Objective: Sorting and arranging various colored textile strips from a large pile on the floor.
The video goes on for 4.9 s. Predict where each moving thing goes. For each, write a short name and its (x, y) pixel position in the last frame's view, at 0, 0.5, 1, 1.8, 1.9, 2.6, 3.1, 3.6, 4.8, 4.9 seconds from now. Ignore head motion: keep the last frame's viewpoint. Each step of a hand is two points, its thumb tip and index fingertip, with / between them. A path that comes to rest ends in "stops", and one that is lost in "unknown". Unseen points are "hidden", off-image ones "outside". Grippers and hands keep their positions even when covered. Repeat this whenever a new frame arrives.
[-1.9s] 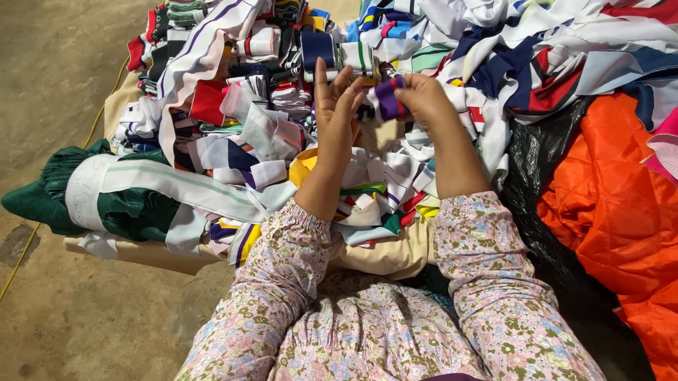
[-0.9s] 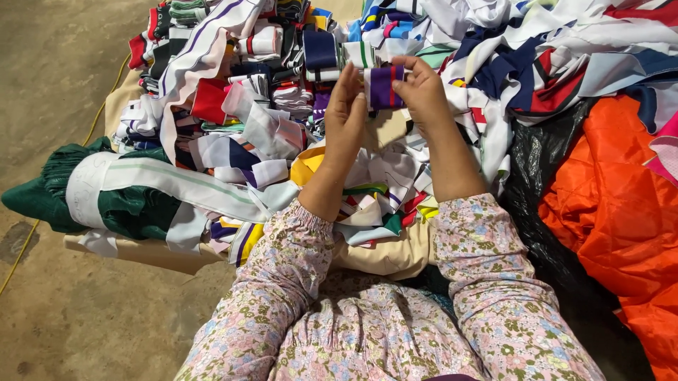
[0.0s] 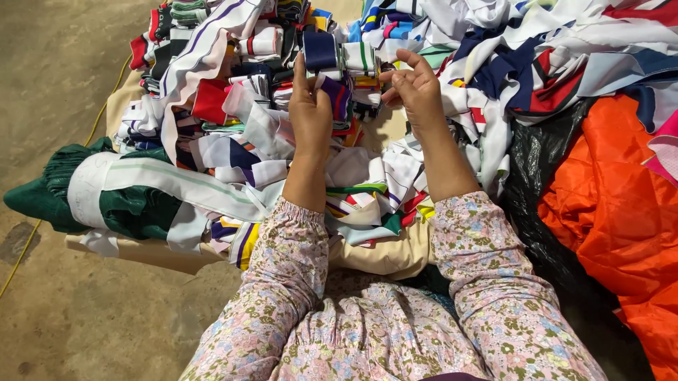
plain white fabric strip: (353, 167) (353, 167) (353, 167) (353, 167) (355, 168) (406, 98) (430, 103) (376, 116) (414, 95) (391, 112)
left hand: (319, 93)/(296, 55) (312, 101)/(309, 58) (331, 98)/(339, 78) (343, 91)/(351, 74) (347, 91)/(356, 75) (397, 125)/(403, 96) (399, 150)/(406, 157) (370, 101)/(381, 94) (392, 125)/(394, 86) (384, 111)/(371, 66)
right hand: (394, 74)/(396, 53) (379, 86)/(370, 76) (356, 106)/(356, 98) (366, 160)/(365, 158) (366, 167)/(373, 166) (426, 52)/(418, 63) (499, 42)/(487, 40) (400, 92)/(397, 113) (424, 67)/(416, 54) (403, 83)/(401, 91)

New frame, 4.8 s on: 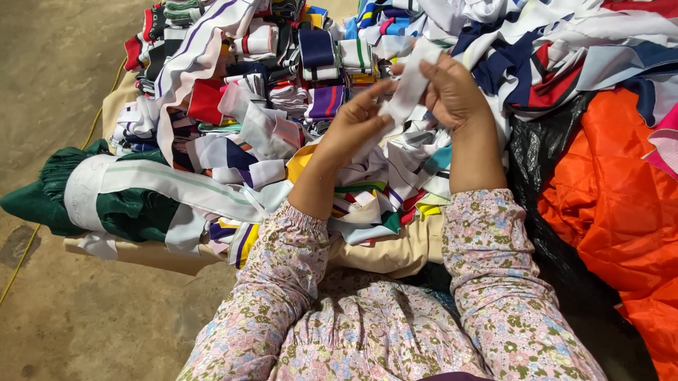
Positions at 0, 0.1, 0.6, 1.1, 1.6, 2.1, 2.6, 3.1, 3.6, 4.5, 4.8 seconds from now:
plain white fabric strip: (408, 90) (386, 107) (372, 111) (401, 87) (403, 94) (381, 123) (373, 123) (388, 107) (402, 85) (386, 108) (386, 109)
left hand: (389, 122)/(391, 82) (381, 108)/(368, 62) (360, 89)/(360, 59) (382, 105)/(367, 60) (381, 117)/(370, 62) (352, 85)/(362, 78) (364, 93)/(369, 81) (387, 127)/(417, 121) (362, 105)/(392, 89) (371, 95)/(381, 90) (375, 98)/(380, 96)
right hand: (421, 62)/(413, 50) (400, 79)/(398, 87) (375, 105)/(369, 101) (418, 51)/(421, 49) (423, 96)/(407, 80) (408, 118)/(399, 123) (373, 99)/(374, 78) (410, 55)/(413, 57) (464, 30)/(466, 22) (399, 83)/(390, 80) (392, 77)/(382, 79)

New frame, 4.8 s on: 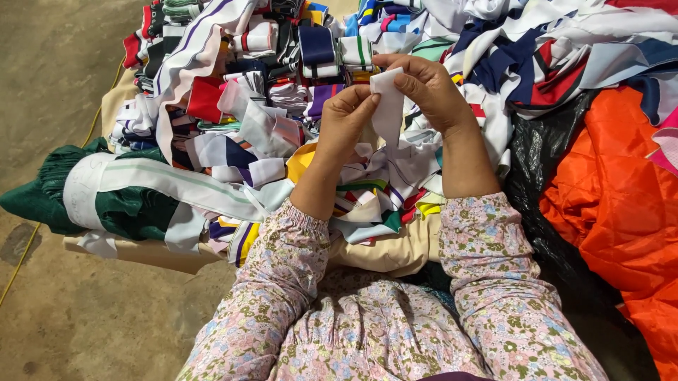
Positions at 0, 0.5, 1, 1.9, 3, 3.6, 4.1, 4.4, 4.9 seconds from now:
plain white fabric strip: (388, 108) (381, 117) (397, 106) (417, 100) (383, 124) (407, 101) (421, 96) (397, 103) (397, 104)
left hand: (377, 97)/(382, 94) (369, 91)/(376, 87) (394, 122)/(404, 131) (391, 122)/(404, 114) (371, 97)/(388, 92) (390, 123)/(396, 131) (394, 131)/(406, 103) (399, 118)/(384, 76) (396, 113)/(403, 126)
right hand: (394, 75)/(384, 77) (396, 70)/(382, 69) (414, 46)/(408, 43) (467, 29)/(457, 22) (389, 88)/(378, 77) (449, 30)/(448, 26) (478, 27)/(483, 13) (408, 56)/(397, 42) (396, 60)/(395, 35)

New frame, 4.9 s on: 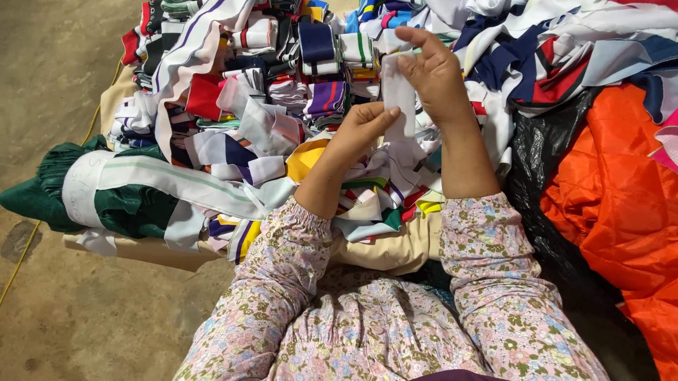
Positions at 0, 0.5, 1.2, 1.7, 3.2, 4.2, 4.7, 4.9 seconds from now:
plain white fabric strip: (398, 101) (387, 107) (397, 96) (379, 117) (385, 97) (378, 115) (383, 104) (389, 96)
left hand: (397, 110)/(405, 123) (376, 95)/(390, 102) (394, 105)/(413, 117) (350, 75)/(377, 78) (374, 85)/(396, 97) (365, 87)/(372, 84) (368, 86)/(374, 64) (380, 96)/(402, 101)
right hand: (398, 57)/(396, 31) (387, 75)/(384, 52) (399, 52)/(402, 46) (370, 106)/(363, 97) (389, 56)/(383, 54) (393, 97)/(364, 83) (385, 70)/(377, 55) (396, 55)/(391, 37)

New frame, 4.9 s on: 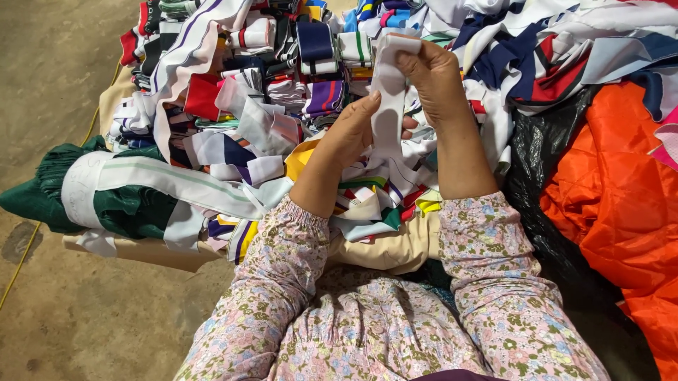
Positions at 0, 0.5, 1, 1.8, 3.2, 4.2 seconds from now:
plain white fabric strip: (389, 95) (375, 117) (373, 101) (377, 93) (375, 87) (326, 89)
left hand: (380, 95)/(401, 100) (365, 86)/(387, 91) (367, 88)/(376, 83) (351, 76)/(393, 94) (289, 86)/(262, 57) (315, 85)/(290, 47)
right hand: (395, 54)/(391, 36) (380, 94)/(370, 77) (391, 65)/(380, 61) (380, 77)/(378, 62) (378, 80)/(379, 82) (382, 61)/(375, 59)

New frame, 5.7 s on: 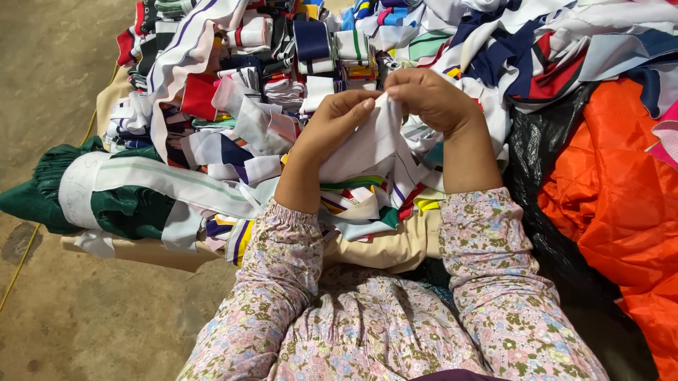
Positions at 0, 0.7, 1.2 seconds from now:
white fabric with thin purple stripe: (374, 143) (428, 84) (397, 118)
left hand: (373, 104)/(386, 99) (375, 101)/(381, 74) (391, 106)/(396, 122)
right hand: (389, 92)/(390, 100) (475, 19)/(472, 10) (383, 59)/(383, 65)

